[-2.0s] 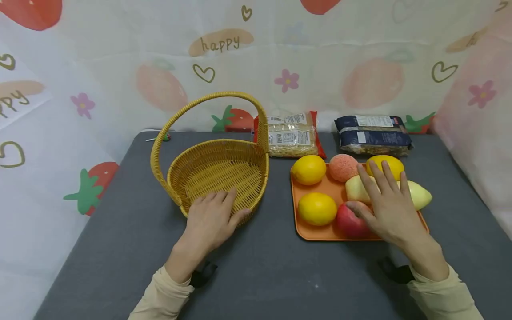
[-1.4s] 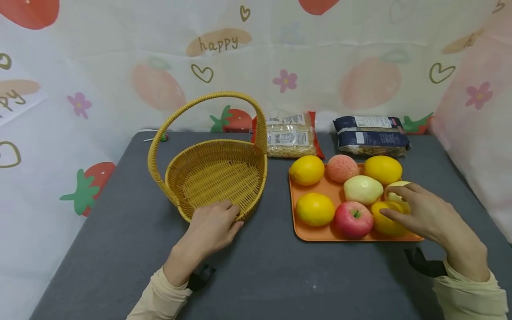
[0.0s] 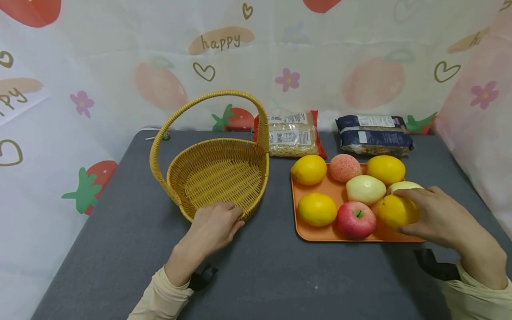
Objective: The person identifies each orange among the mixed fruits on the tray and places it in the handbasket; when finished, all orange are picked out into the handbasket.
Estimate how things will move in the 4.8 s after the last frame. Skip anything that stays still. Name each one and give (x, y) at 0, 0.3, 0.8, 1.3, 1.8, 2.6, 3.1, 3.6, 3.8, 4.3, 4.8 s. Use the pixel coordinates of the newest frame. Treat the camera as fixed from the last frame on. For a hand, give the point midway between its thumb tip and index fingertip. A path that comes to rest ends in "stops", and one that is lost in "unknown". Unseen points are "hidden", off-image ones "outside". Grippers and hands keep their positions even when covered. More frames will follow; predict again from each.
yellow orange: (397, 211) (397, 199) (372, 179) (337, 161) (298, 151) (255, 158) (241, 162) (243, 168) stops
right hand: (381, 208) (383, 194) (361, 177) (327, 162) (290, 151) (250, 158) (236, 162) (238, 166) stops

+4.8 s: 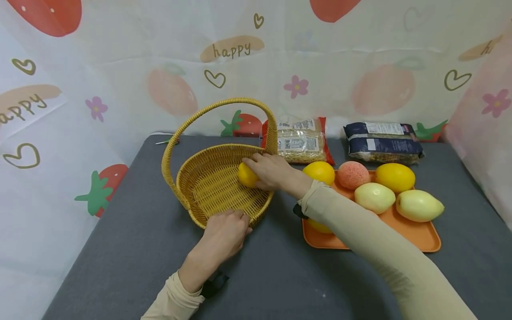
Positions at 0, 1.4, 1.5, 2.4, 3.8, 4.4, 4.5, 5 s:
yellow orange: (395, 178) (395, 178) (395, 178) (391, 176) (392, 172) (373, 146) (366, 144) (325, 144)
right hand: (246, 171) (277, 167) (289, 160) (372, 175) (374, 171) (358, 146) (352, 144) (314, 146)

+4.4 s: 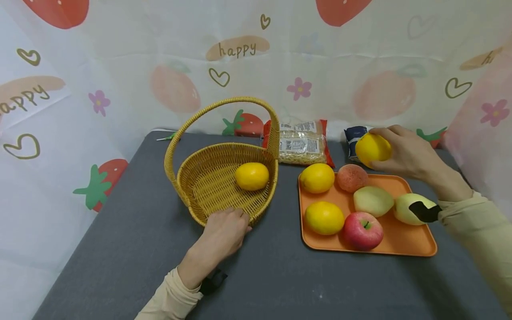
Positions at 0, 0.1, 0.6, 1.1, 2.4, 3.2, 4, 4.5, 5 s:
yellow orange: (374, 149) (368, 147) (328, 146) (294, 154) (250, 186) (250, 187) (249, 189) (251, 187) (254, 182)
right hand: (359, 149) (353, 147) (316, 147) (285, 156) (244, 188) (245, 186) (241, 189) (245, 184) (249, 181)

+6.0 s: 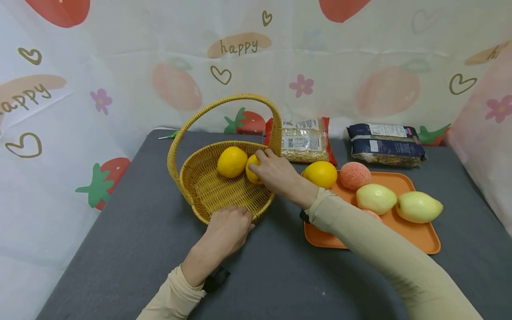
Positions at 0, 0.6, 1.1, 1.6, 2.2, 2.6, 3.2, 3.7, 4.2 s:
right hand: (253, 169) (253, 168) (253, 168) (253, 169) (287, 148) (304, 157) (303, 176) stops

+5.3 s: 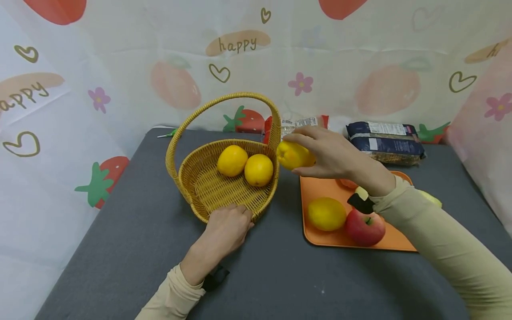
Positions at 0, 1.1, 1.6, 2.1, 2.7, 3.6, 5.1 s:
yellow orange: (295, 156) (236, 171) (227, 178) (228, 184) (227, 191) (216, 188) (214, 186)
right hand: (284, 157) (232, 175) (224, 180) (224, 185) stops

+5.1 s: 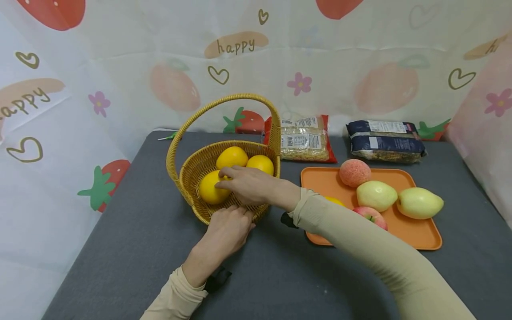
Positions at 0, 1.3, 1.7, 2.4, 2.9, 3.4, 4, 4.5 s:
yellow orange: (215, 188) (239, 194) stops
yellow orange: (335, 203) (335, 203) (335, 203) (335, 203) (325, 214) (324, 214) (323, 215) (316, 191)
right hand: (223, 187) (272, 176) (298, 185) (306, 207) (309, 212) (310, 213) (310, 213) (302, 192)

